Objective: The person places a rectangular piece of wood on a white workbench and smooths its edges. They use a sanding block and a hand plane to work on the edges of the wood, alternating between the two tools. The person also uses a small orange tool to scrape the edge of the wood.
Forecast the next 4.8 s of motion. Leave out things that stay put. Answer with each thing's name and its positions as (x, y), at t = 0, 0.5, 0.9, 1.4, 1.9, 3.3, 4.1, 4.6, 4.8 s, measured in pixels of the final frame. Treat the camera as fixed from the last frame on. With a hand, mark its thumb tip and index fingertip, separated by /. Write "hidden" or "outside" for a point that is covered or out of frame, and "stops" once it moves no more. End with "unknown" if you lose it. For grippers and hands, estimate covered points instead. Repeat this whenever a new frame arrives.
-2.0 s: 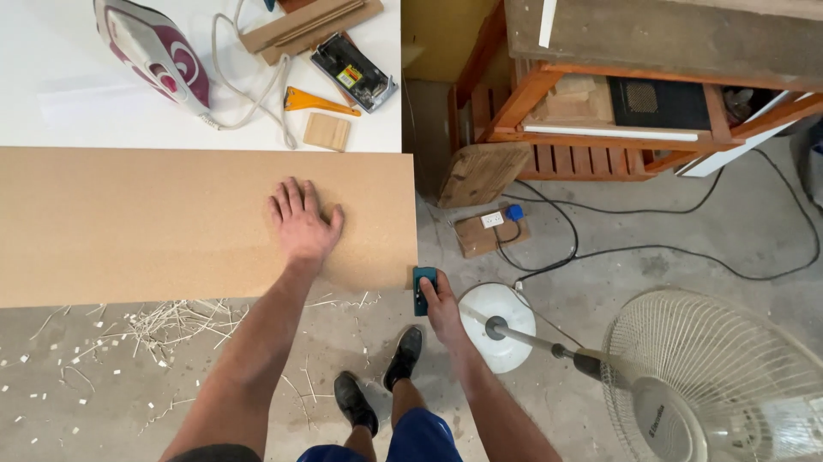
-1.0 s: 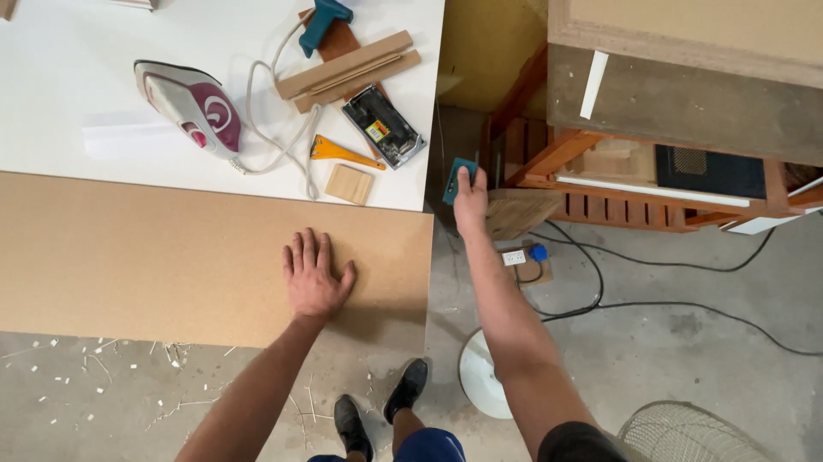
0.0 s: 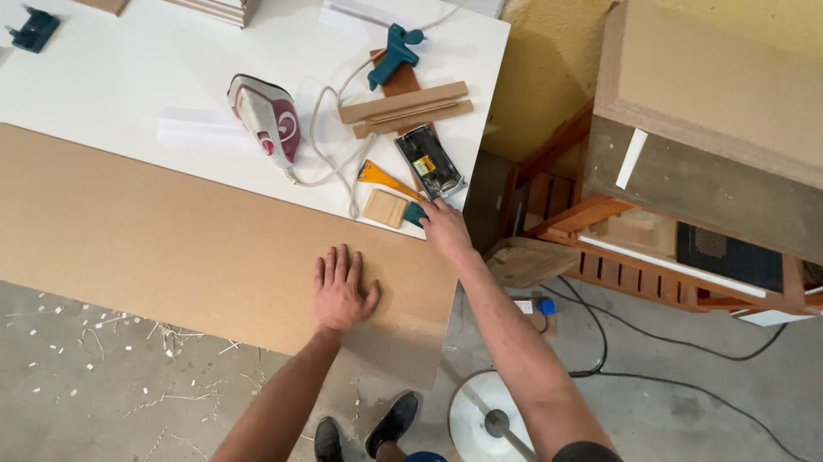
black hand sanding block: (430, 162) (428, 158) (477, 292) (437, 393) (445, 372) (426, 407) (359, 286) stops
orange scraper: (386, 180) (386, 180) (386, 180) (386, 180) (386, 180) (386, 180) (378, 176) (424, 390) (407, 424)
left hand: (377, 285)/(360, 252) (378, 283)/(361, 251) (380, 287)/(363, 254) (406, 297)/(384, 260) (408, 299)/(387, 260) (398, 291)/(384, 258) (345, 282)/(320, 254) stops
right hand: (421, 219)/(420, 203) (427, 155)/(440, 147) (488, 280)/(485, 298) (450, 380)/(453, 388) (447, 361)/(450, 369) (430, 390)/(439, 392) (386, 184)/(391, 178) (421, 392)/(412, 389) (407, 424)/(394, 420)

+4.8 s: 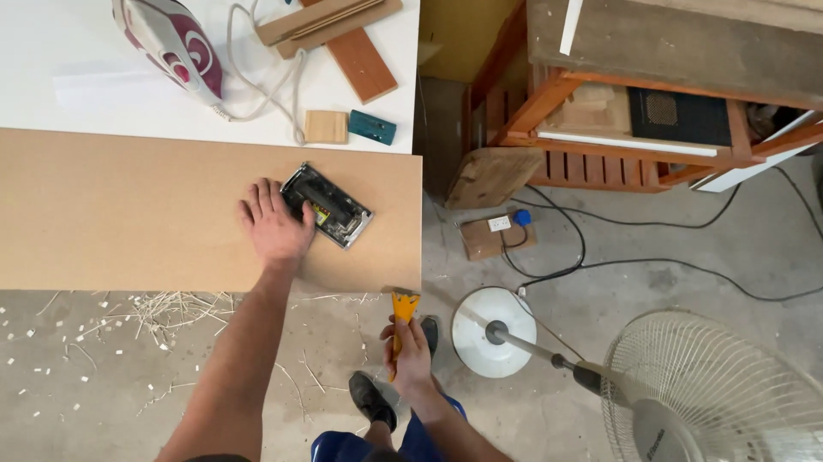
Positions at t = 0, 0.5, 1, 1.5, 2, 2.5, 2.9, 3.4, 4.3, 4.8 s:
orange scraper: (403, 318) (402, 320) (404, 299) (408, 275) (415, 244) (417, 217) (420, 196) (422, 185) (462, 170) (437, 145)
right hand: (403, 320)/(390, 320) (402, 314)/(392, 319) (404, 296)/(394, 299) (411, 273)/(400, 279) (413, 238)/(406, 248) (415, 216)/(407, 223) (417, 194)/(411, 202) (418, 183)/(412, 190) (455, 168)/(449, 178) (420, 142)/(424, 152)

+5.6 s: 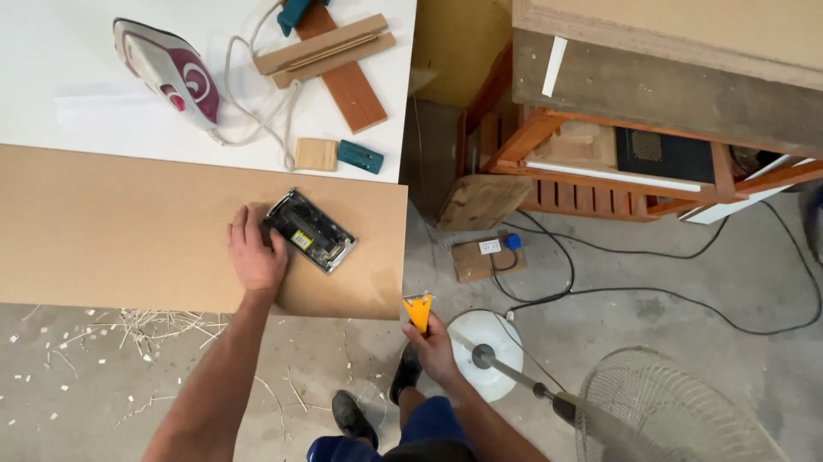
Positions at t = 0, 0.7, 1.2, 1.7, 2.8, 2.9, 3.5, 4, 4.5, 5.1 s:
black hand sanding block: (310, 230) (310, 230) (310, 230) (309, 236) (409, 250) (403, 336) (412, 252) (407, 218) (404, 250) (397, 318)
orange scraper: (419, 317) (416, 275) (357, 107) stops
left hand: (274, 236)/(255, 214) (295, 395)/(292, 407) unknown
right hand: (403, 328)/(410, 329) (407, 279)/(418, 273) (358, 121)/(369, 104) (303, 245)/(309, 206) (413, 237)/(416, 248) (413, 301)/(413, 304) (416, 239)/(417, 254) (408, 210)/(415, 217) (401, 238)/(413, 240) (395, 294)/(404, 297)

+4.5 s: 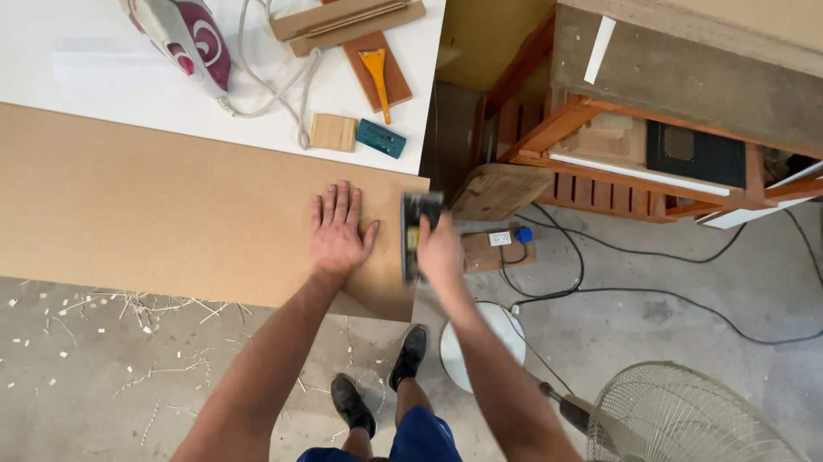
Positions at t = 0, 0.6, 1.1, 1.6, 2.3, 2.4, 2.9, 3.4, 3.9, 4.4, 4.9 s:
black hand sanding block: (420, 237) (409, 308) (417, 229) (423, 199) (412, 284) (423, 212) (423, 203) (407, 286) (393, 356) (431, 219) (445, 161)
right hand: (420, 225)/(432, 228) (409, 284)/(419, 288) (415, 220)/(425, 227) (422, 188)/(437, 191) (408, 268)/(423, 269) (417, 203)/(430, 207) (420, 198)/(433, 202) (408, 259)/(420, 262) (398, 325)/(408, 323) (437, 205)/(435, 218) (449, 138)/(457, 148)

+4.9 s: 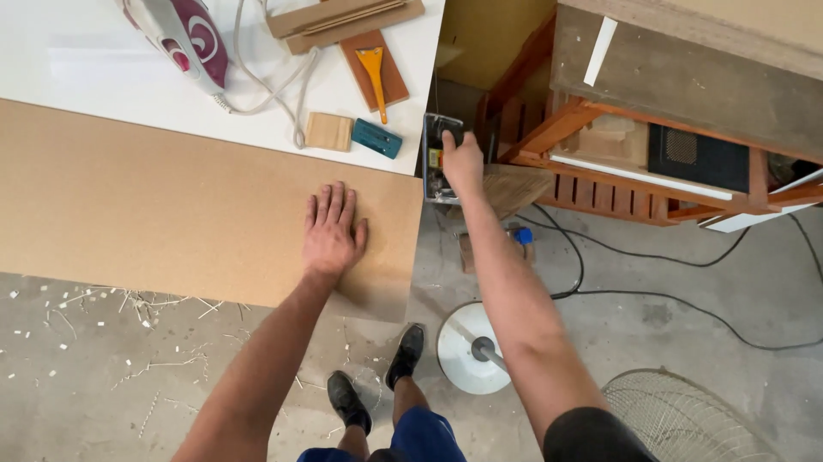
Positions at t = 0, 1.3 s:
black hand sanding block: (442, 159) (470, 390)
left hand: (366, 220)/(354, 188) (426, 247)/(425, 207)
right hand: (447, 136)/(455, 145) (478, 379)/(476, 382)

